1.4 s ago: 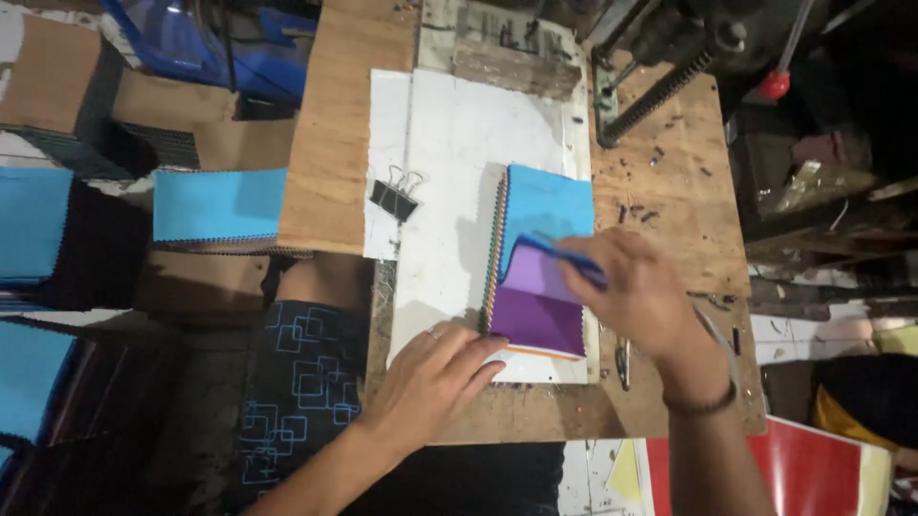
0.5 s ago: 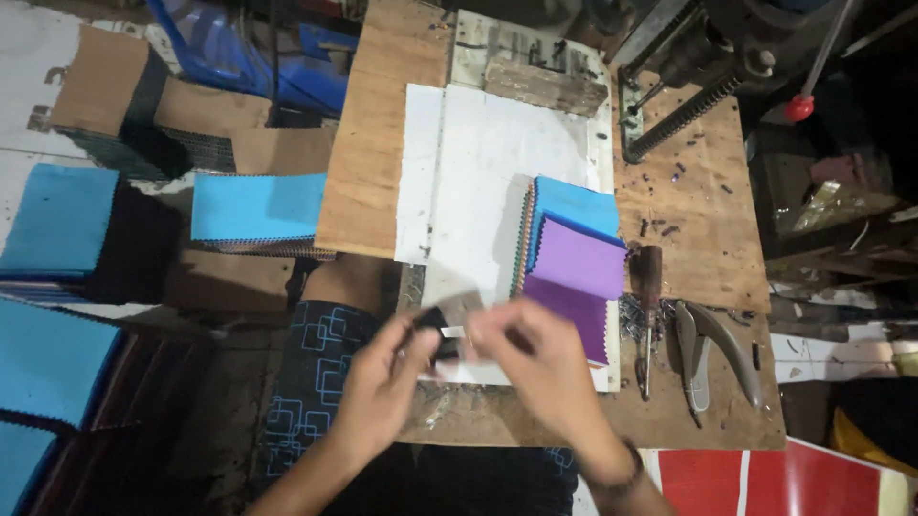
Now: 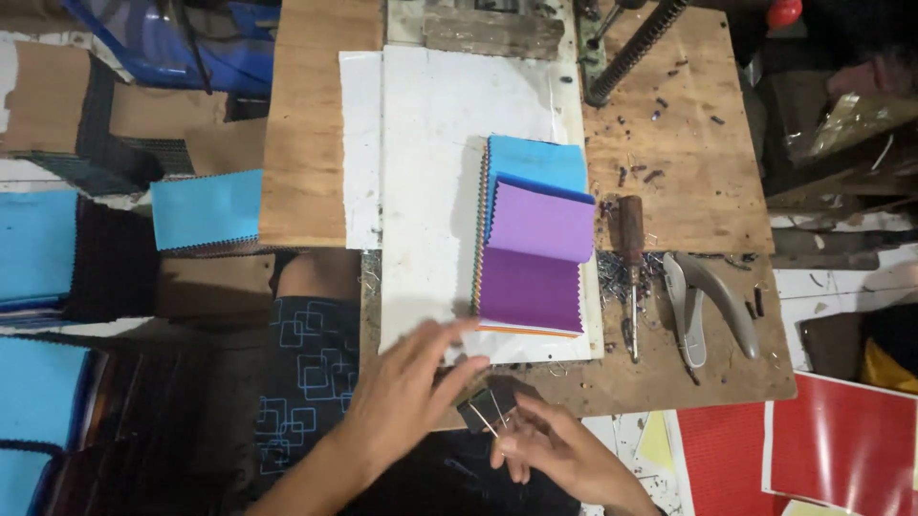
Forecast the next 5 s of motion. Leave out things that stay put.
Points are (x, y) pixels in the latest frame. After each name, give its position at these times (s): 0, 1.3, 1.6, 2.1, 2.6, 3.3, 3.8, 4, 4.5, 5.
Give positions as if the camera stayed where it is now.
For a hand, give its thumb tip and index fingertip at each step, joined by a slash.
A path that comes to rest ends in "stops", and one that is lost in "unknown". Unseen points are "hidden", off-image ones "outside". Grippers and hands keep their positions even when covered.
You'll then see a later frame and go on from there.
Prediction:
blue-topped stack of fabric swatches: (535, 236) (535, 235) (533, 236) (533, 237) (531, 239) (539, 240) (551, 234) (535, 239) (528, 245) (500, 250)
black binder clip: (491, 406) (496, 374) (478, 354) (487, 350) (553, 329) stops
left hand: (479, 368)/(475, 326) (498, 307)/(464, 275) (495, 305)/(467, 283) (498, 311)/(471, 281) (494, 313)/(469, 288) (527, 265)/(489, 186) (568, 290)/(561, 272) (511, 293)/(488, 229) (496, 296)/(468, 239) (452, 365)/(438, 293)
right hand: (500, 439)/(483, 380) (506, 397)/(489, 423) (489, 381)/(469, 407) (490, 377)/(474, 404) (549, 356)/(521, 383) (571, 351)/(498, 391) (638, 312)/(614, 309) (597, 283)/(590, 267) (569, 295)/(576, 273) (610, 202)/(597, 190)

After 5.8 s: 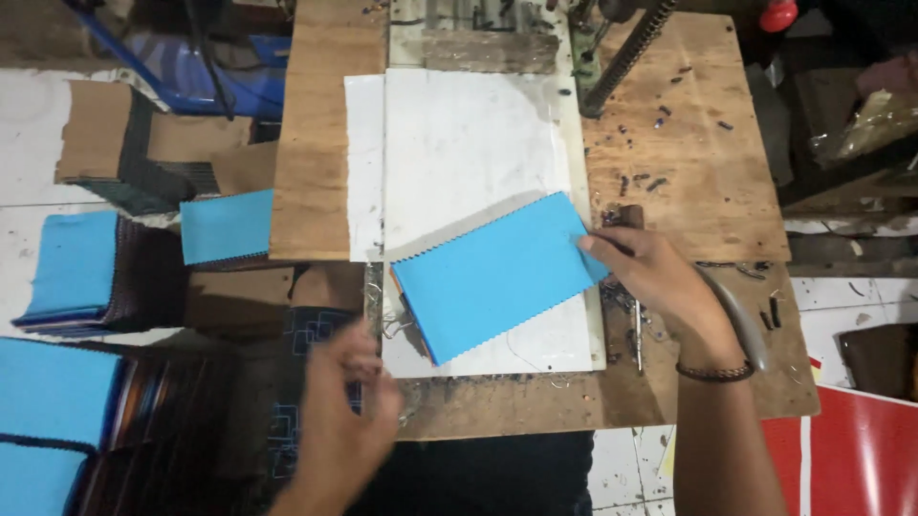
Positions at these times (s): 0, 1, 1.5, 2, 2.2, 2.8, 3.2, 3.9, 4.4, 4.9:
blue-topped stack of fabric swatches: (499, 278) (477, 292) (469, 296) (466, 279) (466, 279) (546, 168) (527, 96) (515, 98) (518, 95) (516, 88)
black binder clip: (403, 324) (337, 350) (356, 337) (394, 250) (407, 222) (436, 156) (429, 87) hidden hidden hidden
left hand: (395, 388)/(366, 323) (383, 302)/(365, 294) (383, 297)/(358, 287) (384, 273)/(366, 272) (376, 269)/(366, 271) (487, 137)/(458, 151) (474, 50)/(437, 79) (460, 63)/(423, 79) (464, 59)/(435, 74) (446, 51)/(419, 15)
right hand: (583, 237)/(578, 239) (543, 254)/(565, 251) (544, 252)/(552, 248) (541, 242)/(548, 220) (536, 228)/(549, 198) (611, 146)/(629, 135) (599, 75)/(611, 61) (599, 79)/(606, 71) (601, 76)/(609, 72) (593, 68)/(603, 64)

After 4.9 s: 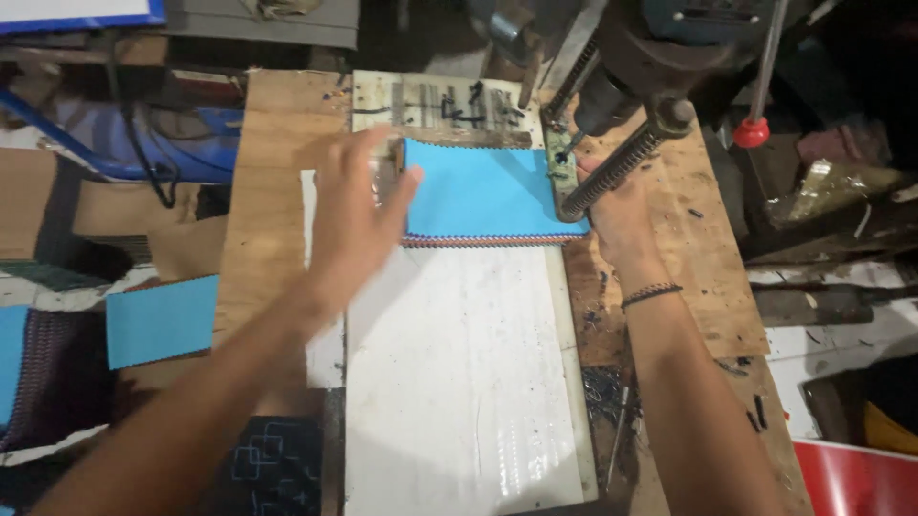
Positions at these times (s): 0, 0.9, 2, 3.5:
drill press feed lever with red knobs: (767, 64) (767, 64) (767, 64) outside
left hand: (416, 171)/(385, 130) (423, 252)/(429, 215) stops
right hand: (567, 167)/(577, 161) (574, 165)/(582, 159) (650, 162)/(652, 143) outside

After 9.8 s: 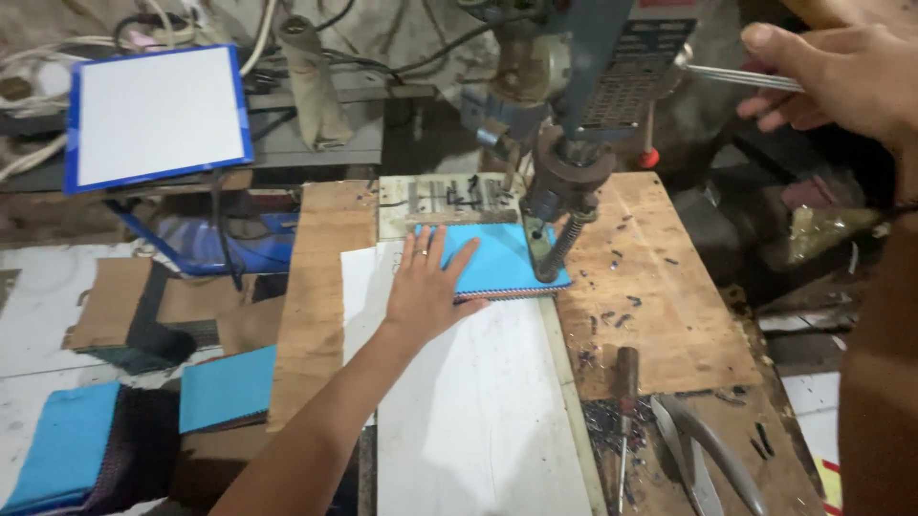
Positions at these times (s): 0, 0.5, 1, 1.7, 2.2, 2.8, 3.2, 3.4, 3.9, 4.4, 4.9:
drill press feed lever with red knobs: (687, 69) (692, 70) (691, 71) (692, 86) (649, 122) (649, 119) (648, 118) (648, 118) (688, 78) stops
right hand: (744, 32)/(742, 80) (722, 91)/(766, 128) (728, 87)/(783, 129) (732, 94)/(797, 120) (738, 96)/(791, 123) (729, 95)/(770, 114) (729, 93)/(777, 127) (730, 89)/(784, 134) (725, 89)/(815, 137) (723, 92)/(808, 144) (722, 93)/(802, 147)

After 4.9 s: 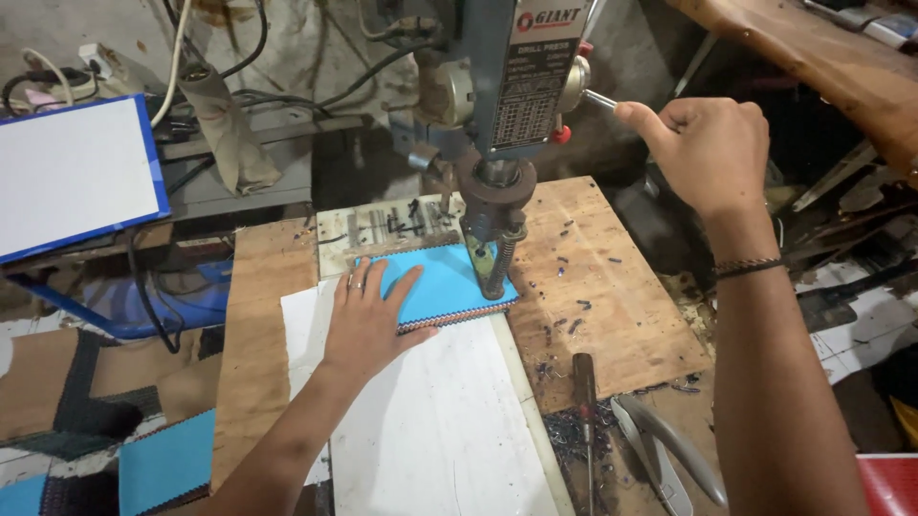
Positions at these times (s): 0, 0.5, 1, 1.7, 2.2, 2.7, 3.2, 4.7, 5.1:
right hand: (621, 103)/(698, 147) (620, 105)/(688, 158) (619, 110)/(671, 164) (623, 113)/(648, 147) (623, 114)/(649, 147) (619, 114)/(645, 160) (613, 140)/(658, 171) (628, 144)/(655, 177) (627, 144)/(644, 177)

